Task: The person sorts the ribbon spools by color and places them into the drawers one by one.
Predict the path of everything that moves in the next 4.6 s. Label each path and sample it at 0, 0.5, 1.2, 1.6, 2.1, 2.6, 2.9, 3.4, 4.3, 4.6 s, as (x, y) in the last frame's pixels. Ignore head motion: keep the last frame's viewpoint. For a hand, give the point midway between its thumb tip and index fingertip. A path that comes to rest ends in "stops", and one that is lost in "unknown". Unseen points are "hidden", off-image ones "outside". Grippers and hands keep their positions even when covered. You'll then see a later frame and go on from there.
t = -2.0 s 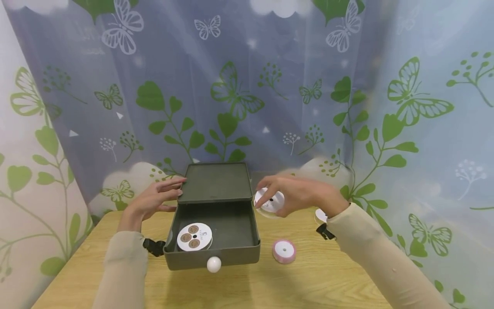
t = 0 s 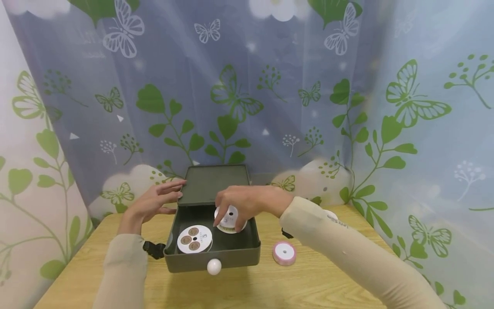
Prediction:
right hand: (228, 225) (229, 230) (229, 224) (235, 226) (230, 218) (242, 202) (265, 194) (297, 200) (314, 217) (317, 220)

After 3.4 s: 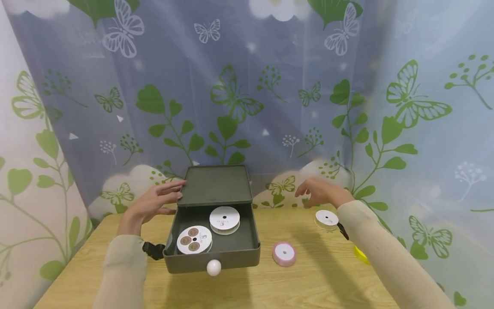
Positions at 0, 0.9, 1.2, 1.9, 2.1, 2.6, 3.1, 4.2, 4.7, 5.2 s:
white ribbon spool: (326, 220) (325, 219) (325, 220) (323, 223) (324, 223) (315, 218) (304, 210) (291, 204) (277, 202) (263, 210)
right hand: (297, 201) (314, 218) (317, 220) (317, 222) (317, 223) (309, 219) (298, 214) (285, 209) (273, 208) (261, 214)

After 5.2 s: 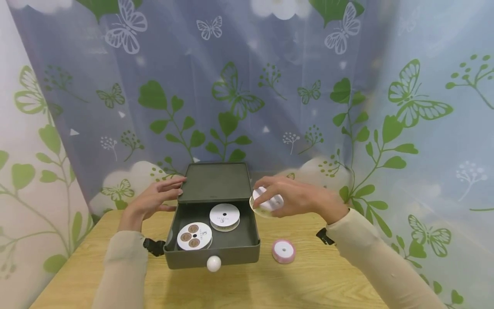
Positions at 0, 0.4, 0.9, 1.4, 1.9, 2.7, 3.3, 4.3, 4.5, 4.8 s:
white ribbon spool: (266, 203) (255, 202) (246, 210) (236, 215) (236, 221) (235, 226) stops
right hand: (262, 209) (253, 213) (245, 220) (234, 223) (234, 228) (232, 233) (232, 232) (239, 218) stops

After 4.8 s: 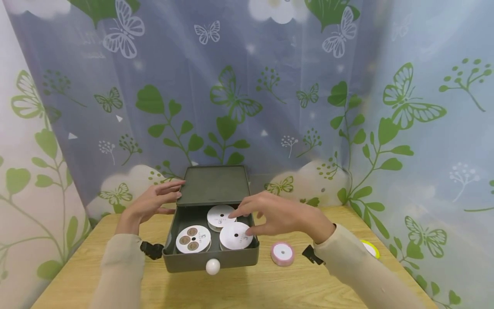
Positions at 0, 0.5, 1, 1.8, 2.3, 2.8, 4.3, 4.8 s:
right hand: (238, 223) (236, 233) (231, 246) (220, 265) (217, 266) (215, 264) (216, 254) (215, 250)

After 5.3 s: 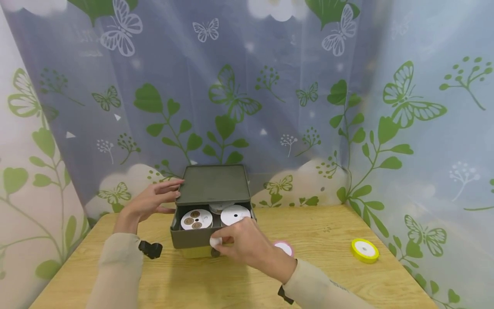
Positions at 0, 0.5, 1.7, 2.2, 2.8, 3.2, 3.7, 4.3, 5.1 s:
dark green drawer with white knob: (213, 224) (212, 220) (213, 211) stops
right hand: (214, 239) (215, 230) (215, 213) (215, 212) (216, 214) (219, 225) (216, 230) (215, 231) (215, 235)

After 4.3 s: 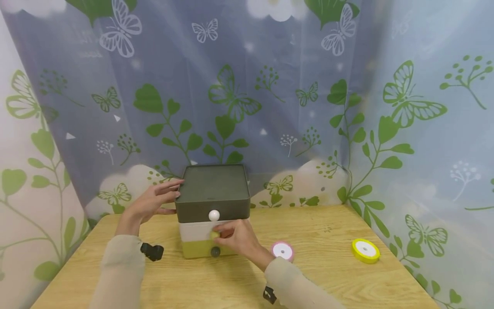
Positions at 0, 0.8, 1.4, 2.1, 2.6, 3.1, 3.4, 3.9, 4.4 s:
white drawer with yellow-green knob: (214, 231) (214, 234) (212, 237) (214, 241) (213, 243) (214, 246) (214, 247) (214, 249) (215, 252)
right hand: (215, 232) (215, 235) (215, 240) (215, 249) (215, 253) (216, 259) (216, 262) (216, 267) (218, 273)

